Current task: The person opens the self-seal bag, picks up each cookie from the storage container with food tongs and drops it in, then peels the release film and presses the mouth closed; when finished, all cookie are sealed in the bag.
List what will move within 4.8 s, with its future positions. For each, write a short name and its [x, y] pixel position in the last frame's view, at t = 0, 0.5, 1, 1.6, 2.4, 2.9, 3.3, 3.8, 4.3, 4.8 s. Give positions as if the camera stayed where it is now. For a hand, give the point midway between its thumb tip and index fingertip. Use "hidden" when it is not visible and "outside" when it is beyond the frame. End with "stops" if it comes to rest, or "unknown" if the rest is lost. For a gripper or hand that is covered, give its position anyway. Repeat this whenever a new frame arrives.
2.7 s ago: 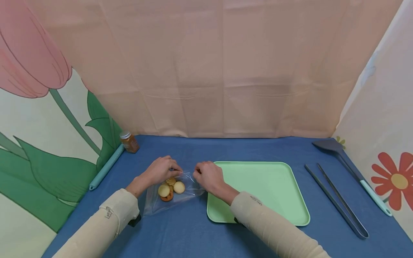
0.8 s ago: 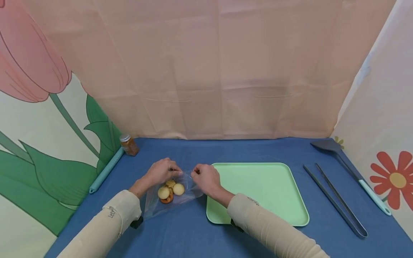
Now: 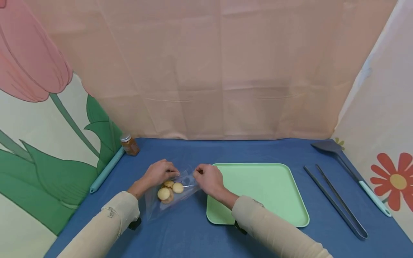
right hand: [192, 173] [193, 172] [190, 174] [192, 172] [191, 173] [189, 174] [187, 175] [187, 177] [185, 182] [184, 192]

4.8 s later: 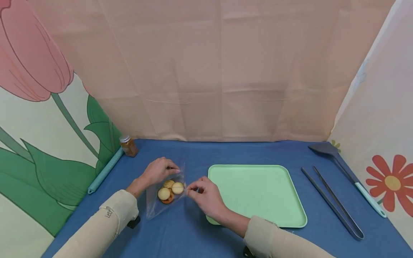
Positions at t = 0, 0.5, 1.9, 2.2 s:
thin clear release film strip: hidden [188, 191] [197, 205] [199, 207]
right hand: [183, 192] [187, 199] [200, 216] [205, 219]

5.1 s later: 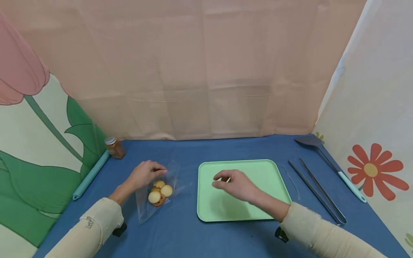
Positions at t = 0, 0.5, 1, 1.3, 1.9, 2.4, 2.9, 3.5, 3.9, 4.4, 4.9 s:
clear self-seal bag of cookies: [159, 193] [159, 193] [158, 193] [159, 193] [159, 187] [194, 171] [226, 150] stops
left hand: [164, 172] [164, 172] [162, 172] [162, 172] [153, 161] [171, 153] [204, 140] [208, 133] [204, 129] [203, 129] [205, 131]
right hand: [211, 181] [170, 200] [172, 190] [173, 188] [172, 183] [213, 159] [247, 135] [247, 133] [248, 134] [247, 131] [249, 129]

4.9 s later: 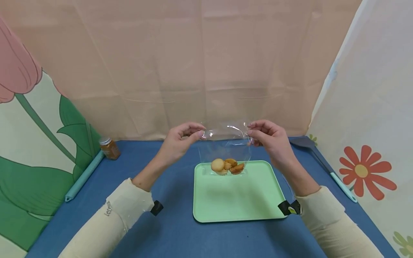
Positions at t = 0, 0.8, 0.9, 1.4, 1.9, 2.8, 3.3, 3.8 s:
clear self-seal bag of cookies: [225, 152] [225, 152] [225, 152] [227, 153] [226, 155] [226, 155] [219, 161] hidden
left hand: [201, 133] [202, 132] [202, 132] [201, 131] [199, 134] [205, 134] [207, 141] unknown
right hand: [245, 130] [247, 130] [247, 130] [248, 129] [250, 130] [245, 134] [242, 138] unknown

